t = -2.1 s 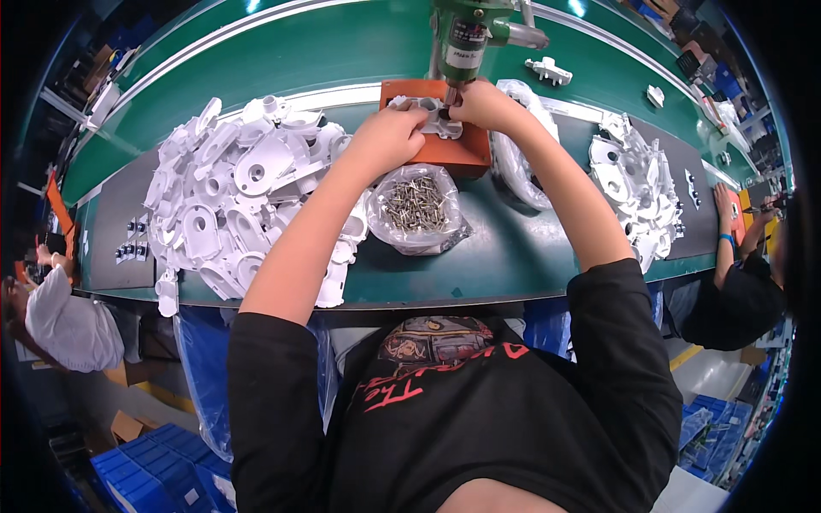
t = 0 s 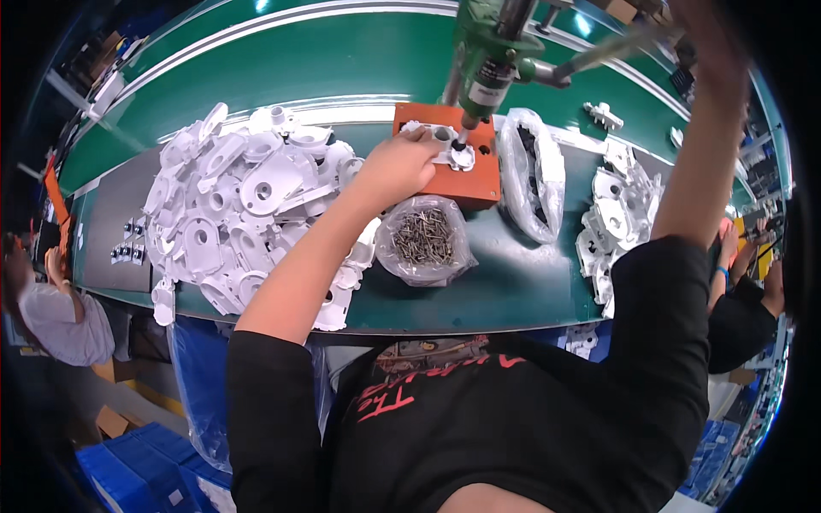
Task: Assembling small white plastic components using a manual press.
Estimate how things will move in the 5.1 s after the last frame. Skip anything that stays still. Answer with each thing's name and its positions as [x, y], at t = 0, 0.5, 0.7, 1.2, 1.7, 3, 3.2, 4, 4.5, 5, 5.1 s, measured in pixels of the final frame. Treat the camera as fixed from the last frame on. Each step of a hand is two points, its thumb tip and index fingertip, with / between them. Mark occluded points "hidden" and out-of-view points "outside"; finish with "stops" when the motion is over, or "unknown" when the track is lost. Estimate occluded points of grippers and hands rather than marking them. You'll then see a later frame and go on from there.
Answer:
white plastic housing with tube: [440, 145] [434, 148] [431, 145] [407, 56] [407, 56] [407, 56] [407, 56] [407, 56] [407, 56] hidden hidden
white plastic housing with tube: hidden hidden hidden [325, 298] [326, 286] [450, 260] [444, 238] [421, 147] stops
white plastic cover plate: hidden hidden hidden [600, 209] [607, 177] [453, 293] hidden hidden hidden hidden hidden
metal press lever: [613, 50] [551, 45] [512, 42] [524, 44] [524, 44] hidden hidden hidden hidden hidden hidden
small black gear: hidden hidden hidden hidden hidden hidden hidden hidden [507, 140] [440, 143] [438, 142]
left hand: [426, 160]/[437, 145] [417, 147]/[411, 124] [413, 146]/[412, 123] [351, 146]/[333, 130] [323, 290]/[315, 277] [436, 298]/[417, 267] [430, 264]/[417, 253] [408, 164]/[409, 158] stops

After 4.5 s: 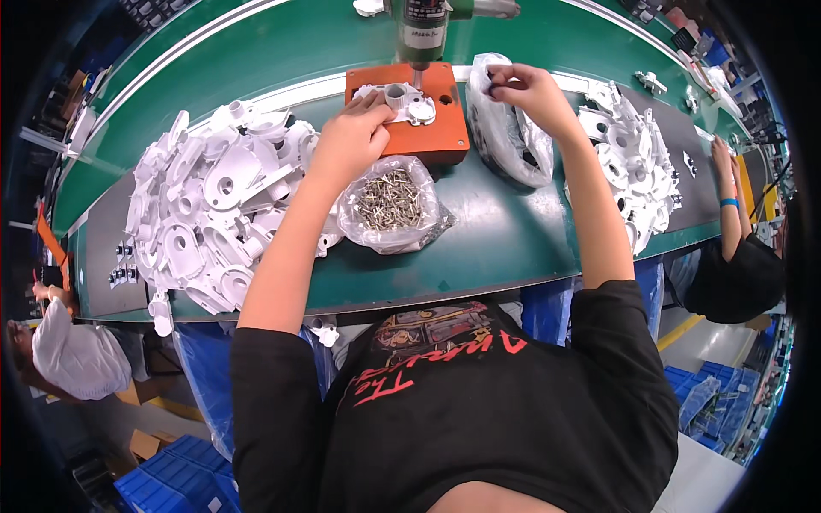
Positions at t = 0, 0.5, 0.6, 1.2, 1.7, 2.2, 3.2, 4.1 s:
small black gear: [494, 88] [419, 98] stops
small metal pin: hidden hidden hidden hidden [407, 169] [465, 139] [425, 87] [420, 91]
right hand: [497, 95]/[497, 88] [423, 89]/[425, 84] [426, 89]/[431, 79] [405, 190]/[407, 182] [424, 166]/[423, 168] [479, 122]/[474, 120] [424, 86]/[425, 78] [445, 109]/[429, 93]

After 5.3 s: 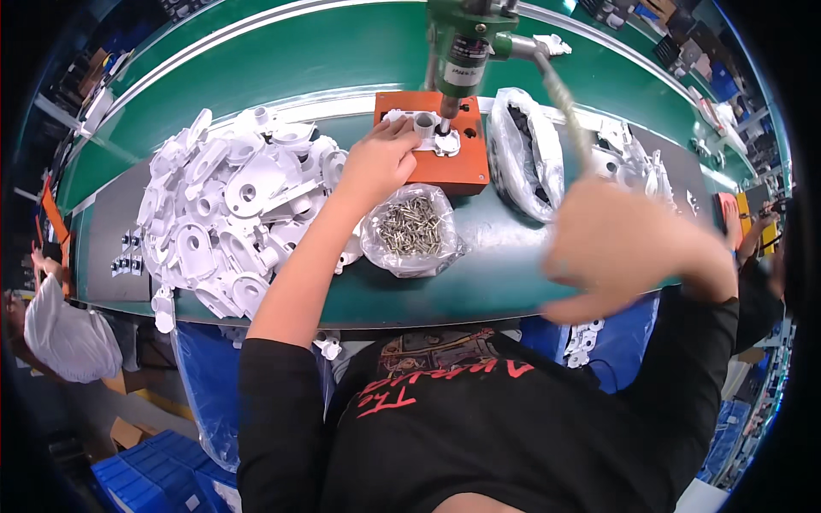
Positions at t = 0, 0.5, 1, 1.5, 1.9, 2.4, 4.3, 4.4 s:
white plastic housing with tube: [425, 132] [438, 127] [372, 86] [361, 100] [344, 63] [439, 62] stops
white plastic housing with tube: hidden hidden hidden hidden hidden [332, 143] [484, 233] [484, 232]
white plastic cover plate: hidden hidden hidden [616, 196] [633, 193] [572, 195] hidden hidden
metal press lever: [564, 109] [564, 31] [543, 29] [543, 29] [543, 29] [543, 29] hidden hidden
small black gear: [443, 131] [443, 131] [394, 79] hidden hidden hidden hidden hidden
left hand: [407, 150]/[411, 140] [423, 132]/[421, 104] [346, 66]/[333, 67] [328, 143]/[340, 112] [345, 99]/[352, 72] [323, 139]/[317, 120] [466, 288]/[475, 241] [463, 287]/[476, 244]

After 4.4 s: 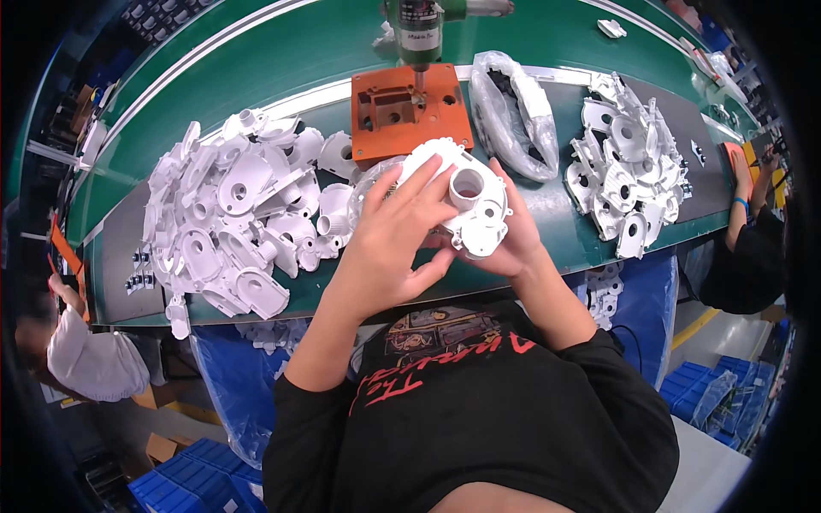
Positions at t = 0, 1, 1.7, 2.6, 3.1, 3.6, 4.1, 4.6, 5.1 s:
white plastic housing with tube: [462, 195] [450, 205] [464, 214] [465, 216] [459, 205] [396, 107] [403, 99] stops
left hand: [450, 255]/[450, 207] [457, 254]/[432, 212] [449, 246]/[433, 217] [447, 246]/[439, 221] [440, 242]/[429, 211] [381, 136]/[378, 119] [393, 119]/[395, 110] [389, 125]/[390, 120] [390, 129]/[391, 122]

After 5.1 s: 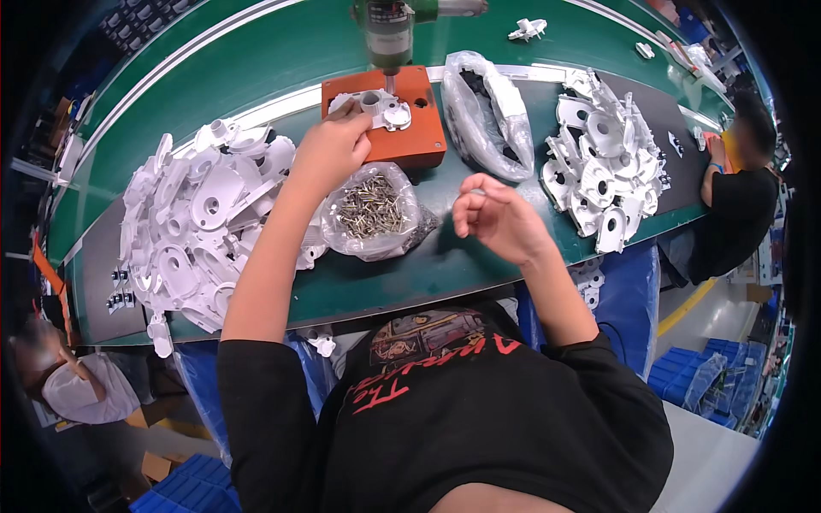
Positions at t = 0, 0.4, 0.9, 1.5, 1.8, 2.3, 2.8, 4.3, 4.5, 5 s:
small black gear: hidden hidden hidden hidden hidden hidden [486, 61] [394, 104] stops
right hand: [490, 186]/[464, 190] [536, 162]/[512, 164] [547, 165]/[538, 159] [484, 104]/[481, 102] [489, 107]/[480, 98] [496, 94]/[491, 82] [487, 63]/[487, 60] [399, 157]/[397, 143] [383, 210]/[374, 197] [380, 189]/[379, 181]

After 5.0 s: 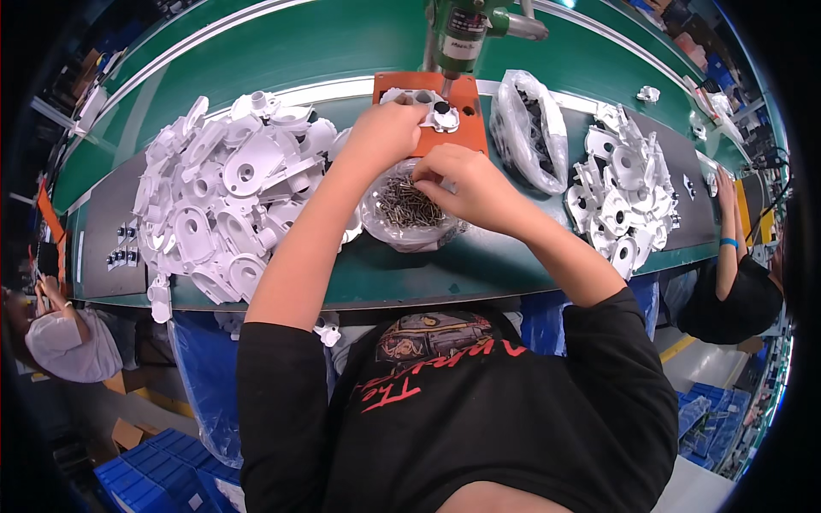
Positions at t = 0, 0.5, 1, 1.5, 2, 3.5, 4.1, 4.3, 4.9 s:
small metal pin: hidden [411, 193] [452, 148] [469, 117] [453, 103] [447, 96] stops
right hand: [423, 184]/[423, 176] [421, 196]/[414, 187] [456, 151]/[453, 142] [474, 119]/[473, 116] [456, 102]/[459, 101] [448, 97]/[450, 94] [461, 112]/[447, 102] [464, 114]/[446, 100] [463, 125]/[444, 100]

